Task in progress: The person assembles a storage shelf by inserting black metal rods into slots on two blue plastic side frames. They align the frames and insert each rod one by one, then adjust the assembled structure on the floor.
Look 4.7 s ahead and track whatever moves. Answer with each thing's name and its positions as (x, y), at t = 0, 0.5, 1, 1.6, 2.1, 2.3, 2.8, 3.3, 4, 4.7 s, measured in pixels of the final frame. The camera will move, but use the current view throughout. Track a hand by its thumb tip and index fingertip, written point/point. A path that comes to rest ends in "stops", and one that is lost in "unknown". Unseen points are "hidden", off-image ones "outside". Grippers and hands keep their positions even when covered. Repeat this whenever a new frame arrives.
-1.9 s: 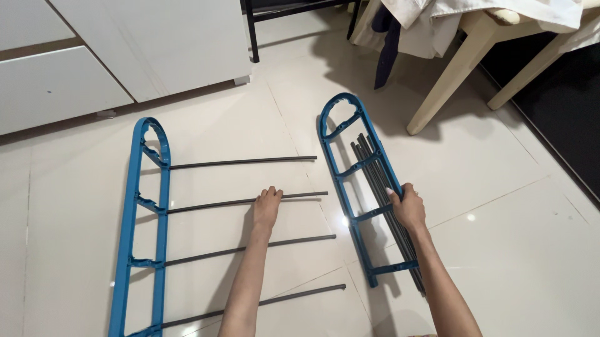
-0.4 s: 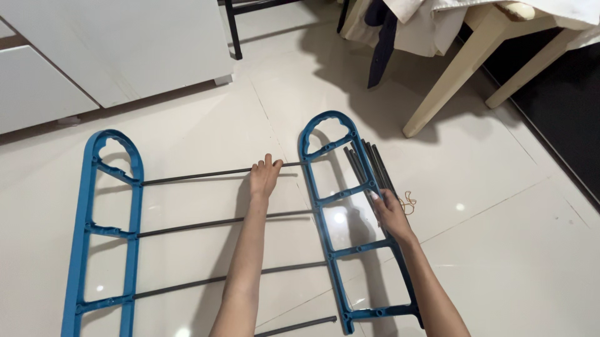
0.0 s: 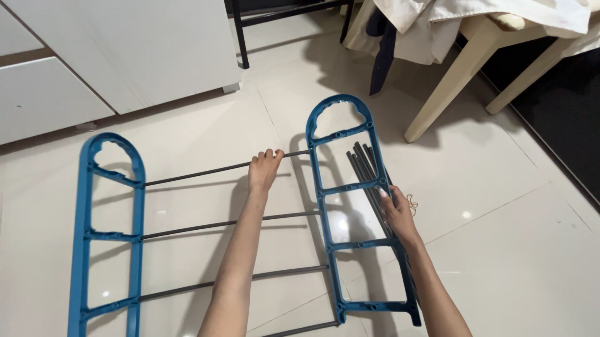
blue plastic side frame: (357, 211) (356, 192) (371, 171) (378, 179) (387, 185) (385, 187) (375, 203) (371, 212) (346, 231) (337, 238)
blue side frame with four black rods attached: (124, 237) (70, 267) (0, 305) outside outside (45, 290) (118, 253) (141, 246) (130, 272) (119, 265)
left hand: (269, 162)/(275, 153) (249, 138)/(265, 120) (234, 113)/(262, 91) (267, 120)/(299, 96) (277, 150)/(296, 127) (269, 157)/(282, 142) (255, 164)/(261, 156) (271, 195)/(266, 177) (300, 307)/(302, 298) (295, 299)/(299, 288)
right hand: (382, 192)/(378, 191) (387, 189)/(381, 190) (398, 200)/(387, 202) (396, 211)/(385, 210) (422, 207)/(404, 214) (419, 199)/(405, 214) (409, 188)/(400, 204) (399, 191)/(394, 192) (343, 209)/(356, 186) (351, 285)/(358, 251)

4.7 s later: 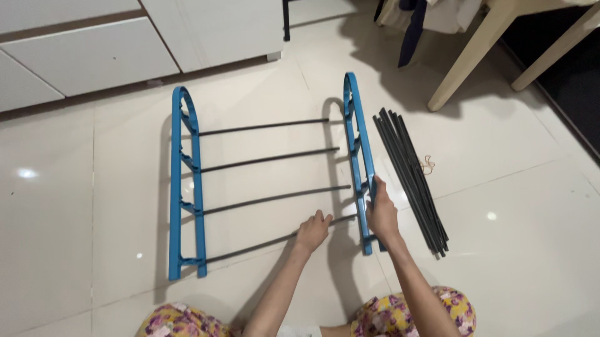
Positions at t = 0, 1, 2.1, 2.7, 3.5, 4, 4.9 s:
blue plastic side frame: (362, 164) (364, 151) stops
blue side frame with four black rods attached: (190, 183) (187, 185) (183, 178) (187, 180) (184, 181) (188, 180) (185, 171)
left hand: (322, 226)/(327, 219) (323, 231)/(342, 222) (319, 235)/(341, 226) (320, 234)/(342, 223) (317, 237)/(338, 227) (320, 236)/(341, 227) (329, 232)/(345, 226)
right hand: (371, 202)/(378, 174) (377, 197)/(388, 184) (380, 196)/(391, 184) (380, 197)/(392, 185) (381, 197)/(393, 184) (380, 197)/(391, 185) (378, 193)/(388, 185)

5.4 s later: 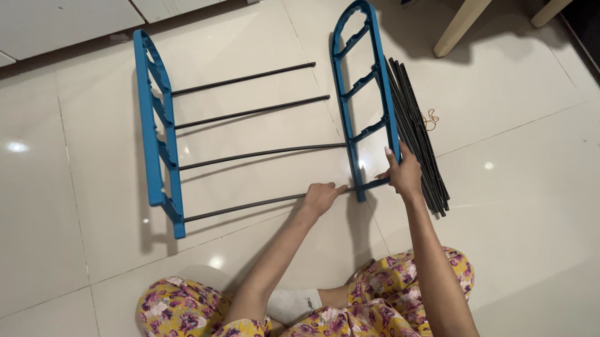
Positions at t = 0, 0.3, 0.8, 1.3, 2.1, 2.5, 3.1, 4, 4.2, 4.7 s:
blue side frame with four black rods attached: (162, 134) (164, 144) (168, 142) (168, 145) (172, 150) (160, 137) (159, 138) (155, 119) (154, 118) (157, 130)
left hand: (331, 191)/(345, 185) (332, 193)/(346, 187) (331, 194)/(347, 187) (333, 191)/(337, 188) (307, 151)/(313, 148) (298, 152)/(320, 140) (298, 152)/(318, 141) (308, 145)/(321, 142) stops
right hand: (387, 149)/(396, 142) (384, 150)/(394, 142) (381, 150)/(391, 140) (380, 153)/(387, 150) (381, 110)/(393, 98) (385, 115)/(396, 104) (383, 118)/(394, 106) (383, 121)/(391, 113) stops

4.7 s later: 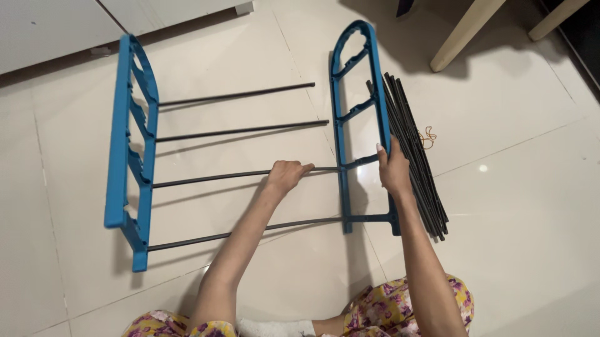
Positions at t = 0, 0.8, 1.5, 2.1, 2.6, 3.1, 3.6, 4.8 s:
blue plastic side frame: (363, 126) (345, 147) (333, 146) (335, 144) (334, 143) (336, 141) (347, 142) (344, 133)
blue side frame with four black rods attached: (137, 153) (119, 97) (127, 100) (185, 131) (111, 121) (158, 145) (104, 120) (152, 178)
left hand: (298, 168)/(311, 165) (279, 165)/(277, 172) (279, 167)/(278, 173) (289, 165)/(288, 169) (283, 172)/(284, 178) (287, 167)/(286, 175) (283, 169)/(285, 173) (296, 178)/(300, 177)
right hand: (379, 146)/(388, 135) (365, 165)/(372, 158) (353, 162)/(352, 174) (353, 160)/(354, 172) (353, 156)/(354, 169) (354, 159)/(356, 170) (370, 161)/(357, 165) (355, 175)/(349, 173)

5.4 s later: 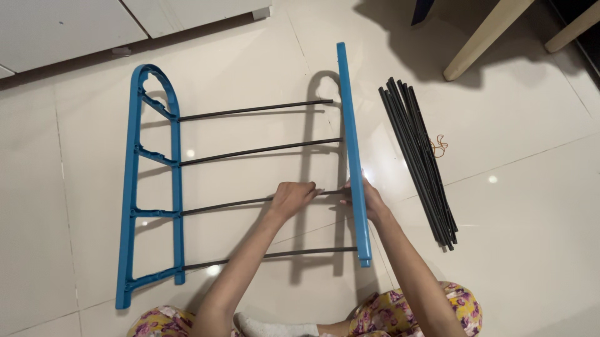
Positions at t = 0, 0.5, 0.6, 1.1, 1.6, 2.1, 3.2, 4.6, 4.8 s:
blue plastic side frame: (352, 154) (349, 158) (351, 160) (362, 162) (367, 159) (354, 156) (355, 161) (359, 168) (359, 167)
blue side frame with four black rods attached: (157, 185) (154, 187) (154, 188) (149, 176) (151, 163) (156, 185) (160, 185) stops
left hand: (320, 190)/(309, 194) (319, 185)/(312, 194) (318, 185)/(312, 195) (319, 183)/(312, 195) (322, 175)/(315, 191) (317, 179)/(310, 195) (320, 154)/(327, 147) (315, 153)/(321, 146) (318, 152)/(328, 146)
right hand: (362, 171)/(346, 183) (366, 170)/(344, 188) (366, 173)/(344, 188) (358, 179)/(341, 189) (366, 173)/(348, 187) (354, 171)/(346, 170) (355, 149)/(361, 129) (358, 143)/(353, 146) (356, 138)/(352, 144)

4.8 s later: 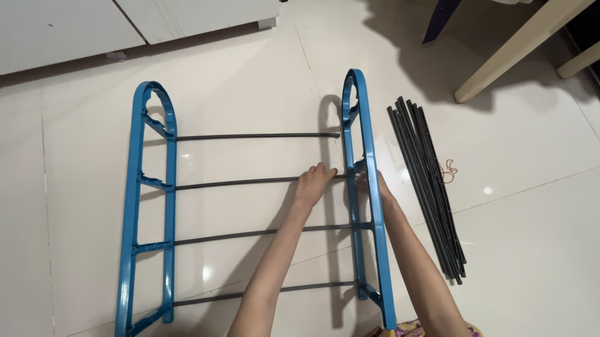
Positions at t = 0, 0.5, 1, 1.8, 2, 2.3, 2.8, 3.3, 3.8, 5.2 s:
left hand: (322, 178)/(332, 172) (323, 181)/(333, 173) (322, 184)/(331, 178) (320, 184)/(330, 177) (320, 184)/(329, 178) (320, 183)/(330, 177) (322, 182)/(330, 177) (331, 184)/(334, 180) (330, 184)/(338, 180) (334, 187)/(336, 180)
right hand: (362, 165)/(357, 170) (354, 177)/(351, 172) (355, 181)/(355, 174) (356, 185)/(358, 177) (357, 186)/(358, 177) (356, 185)/(356, 177) (361, 179)/(358, 167) (362, 171)/(348, 172) (365, 171)/(351, 171) (359, 170)/(348, 177)

